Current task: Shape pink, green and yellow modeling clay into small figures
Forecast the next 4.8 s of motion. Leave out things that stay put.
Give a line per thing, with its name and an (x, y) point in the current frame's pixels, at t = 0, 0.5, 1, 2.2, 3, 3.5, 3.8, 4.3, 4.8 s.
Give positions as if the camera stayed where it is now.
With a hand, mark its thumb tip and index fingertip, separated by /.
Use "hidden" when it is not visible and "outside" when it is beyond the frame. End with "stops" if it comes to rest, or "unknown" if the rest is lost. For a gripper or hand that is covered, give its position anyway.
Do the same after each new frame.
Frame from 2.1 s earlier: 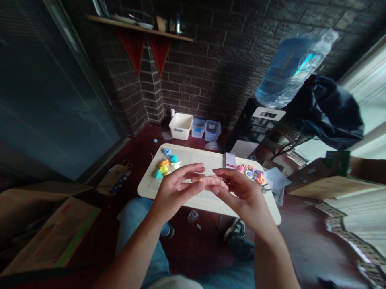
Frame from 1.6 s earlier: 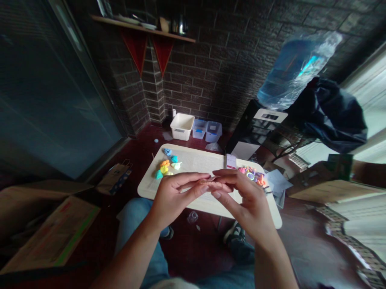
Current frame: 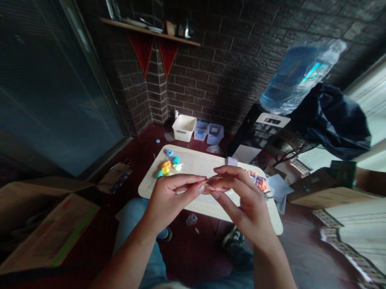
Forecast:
left hand: (204, 187)/(207, 179) (203, 185)/(207, 178) (203, 185)/(207, 178) (205, 187)/(212, 176) (187, 164)/(201, 170) (209, 182)/(210, 175) (209, 185)/(211, 178) (207, 183)/(209, 177) (205, 183)/(209, 178)
right hand: (215, 191)/(209, 187) (212, 191)/(208, 186) (212, 189)/(210, 185) (210, 182)/(211, 182) (215, 180)/(214, 173) (215, 186)/(218, 183) (215, 189)/(217, 185) stops

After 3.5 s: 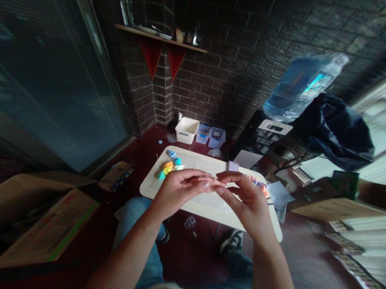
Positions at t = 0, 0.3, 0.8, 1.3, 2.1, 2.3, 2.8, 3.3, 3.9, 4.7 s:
left hand: (211, 182)/(213, 177) (212, 185)/(213, 179) (210, 184)/(211, 179) (208, 184)/(211, 179) (208, 185)/(214, 183) (208, 187)/(216, 183) (211, 187)/(216, 187) (214, 185)/(218, 180) (208, 172)/(212, 176) (217, 185)/(217, 175)
right hand: (217, 187)/(220, 184) (217, 190)/(219, 186) (217, 190)/(217, 188) (218, 189)/(218, 187) (215, 190)/(213, 188) (215, 191)/(212, 190) (212, 186)/(214, 185) (215, 186)/(214, 183) (218, 180)/(216, 178) (224, 185)/(226, 183)

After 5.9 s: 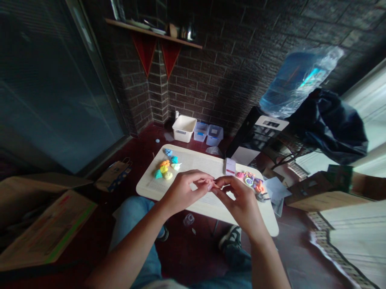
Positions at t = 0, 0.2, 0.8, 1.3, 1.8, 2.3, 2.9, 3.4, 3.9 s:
pink clay piece: (211, 185) (211, 184) (210, 185) (213, 184) (210, 188) (210, 189) (219, 181) (220, 185) (220, 184)
left hand: (211, 184)/(215, 180) (211, 185)/(214, 182) (211, 185)/(212, 183) (211, 183)/(213, 182) (209, 185)/(208, 173) (211, 187)/(210, 177) (212, 187)/(209, 183) stops
right hand: (214, 188)/(216, 186) (213, 188)/(214, 186) (215, 188)/(215, 187) (214, 187)/(215, 183) (213, 187)/(210, 186) (213, 188)/(212, 187) (231, 177)/(228, 176) (231, 184)/(228, 183) (233, 188)/(228, 183)

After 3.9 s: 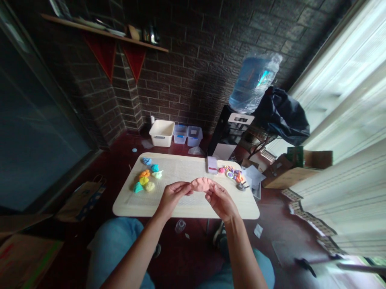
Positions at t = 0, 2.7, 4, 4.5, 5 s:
pink clay piece: (201, 185) hidden (224, 178) stops
pale green clay lump: (157, 174) (157, 174) (159, 173) (173, 183) (177, 195)
left hand: (191, 186)/(192, 185) (183, 198)/(180, 198) (164, 169)/(163, 167) (171, 170)/(178, 175) (177, 179)/(178, 200)

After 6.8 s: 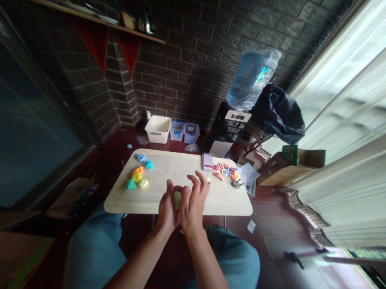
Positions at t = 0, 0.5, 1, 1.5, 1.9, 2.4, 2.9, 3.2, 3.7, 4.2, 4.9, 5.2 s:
pale green clay lump: (177, 198) (181, 197) (200, 199) (181, 213) (174, 210) (182, 216) (181, 220) (190, 222) (185, 212) (183, 201) (180, 220) (181, 218)
right hand: (188, 186)/(187, 177) (187, 192)/(183, 183) (212, 177)/(200, 196) (185, 187)/(178, 207) (202, 189)/(194, 185) (202, 187)/(195, 180) (189, 183)/(171, 176) (201, 182)/(183, 181) (192, 171)/(175, 188) (208, 165)/(184, 173) (187, 175)/(170, 172) (190, 174)/(172, 177)

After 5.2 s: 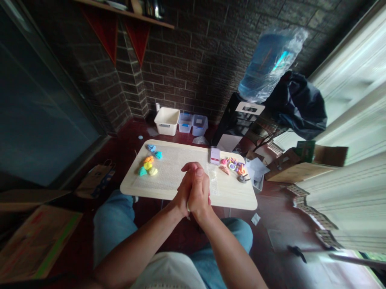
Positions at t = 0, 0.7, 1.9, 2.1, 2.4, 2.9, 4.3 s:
pale green clay lump: (188, 207) (177, 186) (176, 183) (182, 186) (191, 190) hidden (191, 183)
right hand: (197, 168)/(180, 170) (191, 178)/(186, 175) (196, 189)/(191, 187) (180, 192)/(183, 174) (197, 181)/(185, 185) (224, 165)/(212, 183) (203, 181)/(198, 173)

